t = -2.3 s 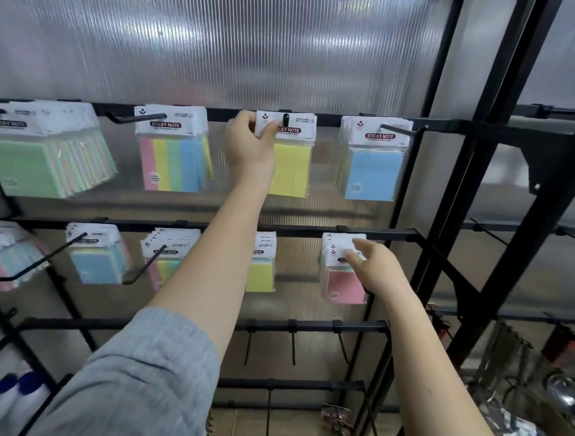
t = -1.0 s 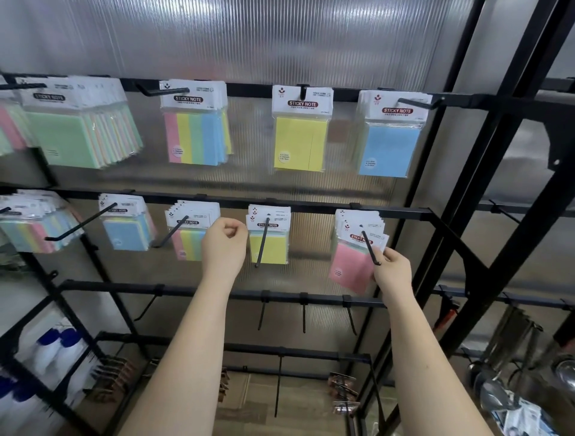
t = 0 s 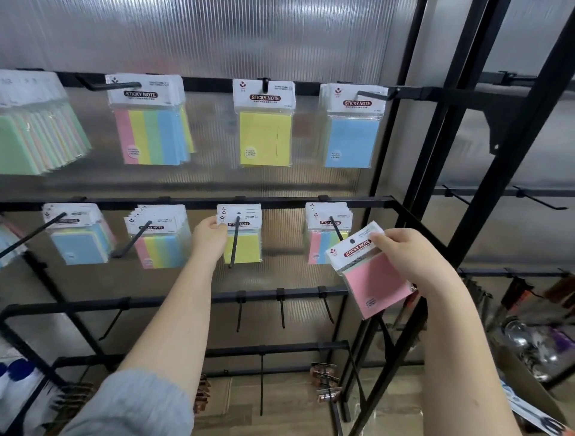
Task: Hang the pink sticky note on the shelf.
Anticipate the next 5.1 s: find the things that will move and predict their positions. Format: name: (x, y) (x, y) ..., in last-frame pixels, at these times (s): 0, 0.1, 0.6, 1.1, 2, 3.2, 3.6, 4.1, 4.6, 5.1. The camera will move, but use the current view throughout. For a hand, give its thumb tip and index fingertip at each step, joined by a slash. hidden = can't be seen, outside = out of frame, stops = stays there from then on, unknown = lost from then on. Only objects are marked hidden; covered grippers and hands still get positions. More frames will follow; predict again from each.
pink sticky note pack: (372, 271) (369, 264) (359, 261) (352, 260) (339, 242) (359, 231) (350, 221) (340, 212) (256, 229) (49, 251)
yellow sticky note pack: (241, 236) (241, 237) (251, 241) (239, 269) (220, 259) (270, 139) (270, 127) (265, 129) stops
left hand: (219, 225)/(218, 214) (220, 226)/(213, 217) (235, 223)/(243, 232) (219, 239)/(232, 251) (197, 218)/(195, 250) (248, 84)/(244, 122) (260, 81)/(238, 111) (193, 138)/(198, 144) (34, 266)/(57, 264) outside
right hand: (373, 230)/(369, 254) (374, 224)/(365, 245) (365, 220)/(353, 239) (358, 222)/(349, 242) (356, 211)/(353, 227) (380, 196)/(366, 214) (370, 184)/(354, 202) (354, 175)/(346, 195) (255, 191)/(249, 211) outside

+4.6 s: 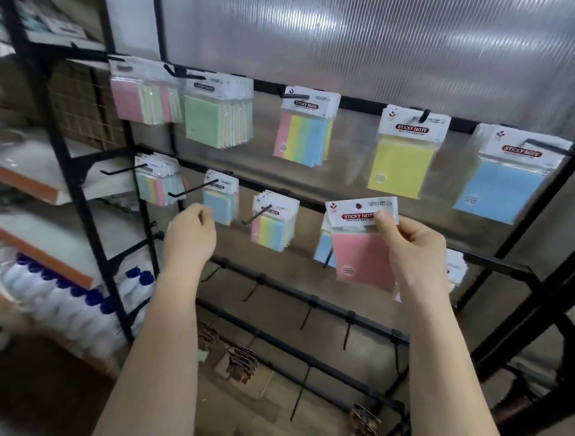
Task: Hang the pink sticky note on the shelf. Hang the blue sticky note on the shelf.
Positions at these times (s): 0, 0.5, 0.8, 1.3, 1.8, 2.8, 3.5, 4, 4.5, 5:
pink sticky note pack: (363, 243) (203, 200) (145, 174) (109, 106) (92, 74) (133, 90) stops
green-blue-yellow-pink striped sticky note pack: (151, 183) (151, 183) (151, 183) (151, 183) (151, 183) (151, 183) (154, 186) (147, 187) (112, 188) (94, 179)
left hand: (200, 209)/(211, 213) (84, 183)/(98, 183) (56, 178)/(70, 180) (70, 152)/(78, 154) (87, 149)/(96, 148) (116, 156)/(122, 154) (144, 168)/(138, 164) (136, 165)/(139, 174) (110, 159)/(102, 172) (81, 148)/(98, 161)
right hand: (379, 208)/(367, 224) (205, 168)/(199, 180) (152, 146)/(136, 153) (109, 82)/(101, 89) (89, 44)/(90, 60) (134, 60)/(146, 68) (160, 115)/(161, 123) (210, 165)/(215, 171) (227, 187)/(242, 192) (223, 188)/(231, 199)

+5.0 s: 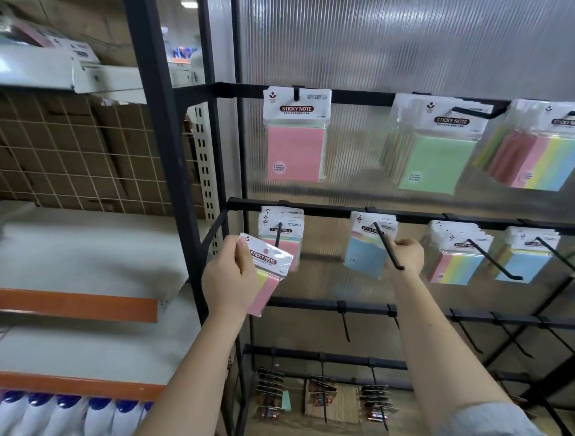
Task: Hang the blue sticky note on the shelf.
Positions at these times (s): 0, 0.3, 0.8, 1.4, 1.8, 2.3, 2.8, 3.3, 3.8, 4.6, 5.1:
green-blue-yellow-pink striped sticky note pack: (262, 277) (262, 270) (257, 270) (307, 267) (440, 261) outside outside outside (551, 151) (564, 152) (564, 152)
blue sticky note pack: (369, 246) (375, 254) (388, 295) (466, 312) outside outside outside outside outside outside outside
left hand: (246, 240)/(248, 247) (243, 229)/(246, 243) (243, 227)/(245, 241) (292, 220)/(292, 242) (426, 213)/(428, 243) outside outside outside (559, 107)/(547, 114) (532, 181)/(530, 188) (554, 221)/(550, 222)
right hand: (387, 232)/(390, 241) (391, 238)/(387, 254) (417, 263)/(404, 281) (521, 271)/(493, 298) outside outside outside outside outside outside outside

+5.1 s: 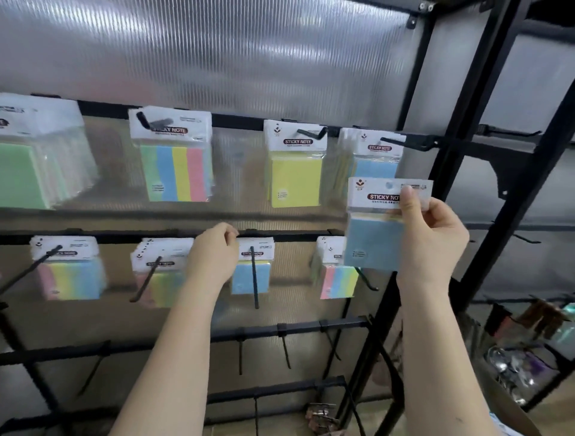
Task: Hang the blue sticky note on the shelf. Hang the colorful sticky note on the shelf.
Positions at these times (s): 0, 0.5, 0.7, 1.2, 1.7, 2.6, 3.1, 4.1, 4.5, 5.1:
blue sticky note pack: (381, 226) (438, 182) (435, 186) (410, 186) (375, 172) stops
pink-blue-green-yellow striped sticky note pack: (339, 272) (339, 272) (339, 272) (339, 272) (339, 272) (341, 270) (341, 279) (376, 314) stops
blue sticky note pack: (252, 268) (252, 268) (252, 268) (252, 268) (252, 268) (252, 268) (252, 268) (253, 267) (257, 271) (258, 297)
left hand: (227, 230)/(235, 232) (256, 239)/(260, 238) (257, 236)/(261, 237) (259, 235)/(263, 237) (255, 236)/(258, 238) (251, 250)/(256, 252) (237, 263)/(241, 263) (237, 262)/(244, 263) (248, 257)/(242, 267) (239, 268)/(252, 287)
right hand: (410, 185)/(404, 210) (456, 139)/(451, 157) (452, 145)/(450, 165) (425, 148)/(422, 165) (389, 141)/(392, 146) (365, 256)/(355, 254) (355, 266)/(352, 270) (405, 288)/(394, 304) (407, 283)/(391, 299) (405, 281)/(392, 296)

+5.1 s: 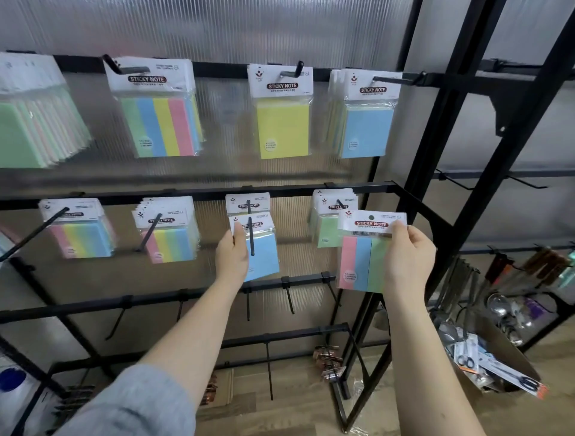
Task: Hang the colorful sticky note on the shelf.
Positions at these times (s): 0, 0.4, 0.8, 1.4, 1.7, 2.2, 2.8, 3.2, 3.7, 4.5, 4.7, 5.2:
pink-blue-green-yellow striped sticky note pack: (367, 253) (361, 248) (367, 246) (425, 241) (455, 228) (466, 214) (467, 208) (454, 206) (411, 212) (163, 258) (147, 242) (106, 124)
blue sticky note pack: (257, 248) (251, 274) (244, 271) (333, 173) (390, 132) (408, 118) (388, 121) (374, 116) (368, 118) stops
left hand: (237, 222)/(250, 240) (234, 240)/(232, 271) (240, 229)/(223, 259) (320, 129)/(313, 168) (385, 89)/(366, 128) (398, 74)/(386, 111) (387, 79)/(366, 116) (369, 77)/(353, 97) (310, 108)/(312, 112) (24, 216)/(37, 224) (5, 230)/(19, 240) (20, 221)/(40, 217)
right hand: (394, 224)/(381, 239) (390, 219)/(379, 236) (397, 215)/(385, 232) (452, 200)/(429, 219) (482, 185)/(460, 215) (483, 172)/(465, 196) (475, 165)/(464, 187) (460, 163)/(453, 182) (429, 165)/(415, 187) (194, 190)/(207, 239) (171, 176)/(178, 214) (124, 58)/(124, 108)

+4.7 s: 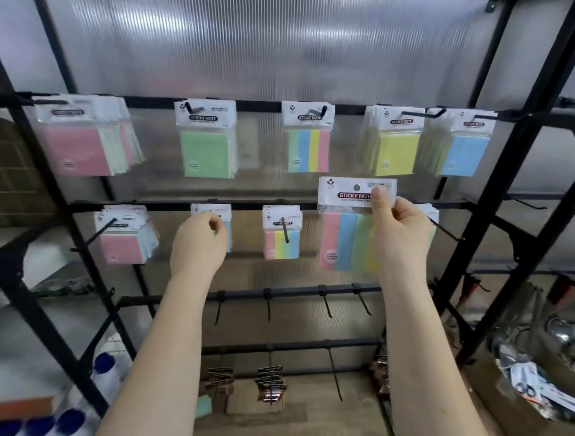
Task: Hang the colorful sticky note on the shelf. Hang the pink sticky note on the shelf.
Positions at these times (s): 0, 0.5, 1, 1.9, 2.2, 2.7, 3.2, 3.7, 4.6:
pink-blue-green-yellow striped sticky note pack: (352, 227) (326, 149) (319, 148) (308, 142) stops
pink-yellow-green-blue striped sticky note pack: (282, 236) (282, 236) (282, 236) (282, 236) (282, 236) (281, 236) (278, 238) (287, 256) (341, 237)
pink sticky note pack: hidden hidden hidden hidden hidden hidden hidden (277, 222) (283, 234)
left hand: (216, 220)/(222, 228) (208, 216)/(214, 215) (214, 207)/(220, 208) (216, 208)/(220, 209) (214, 212)/(219, 214) (201, 220)/(208, 218) (196, 220)/(202, 218) (207, 222)/(213, 222) (269, 230)/(265, 226)
right hand: (380, 183)/(364, 210) (346, 110)/(350, 140) (333, 109)/(349, 141) (332, 123)/(340, 125) (327, 185)/(325, 186) (297, 230)/(296, 228) (292, 234)/(293, 234) (303, 234)/(300, 251) (352, 206)/(348, 220)

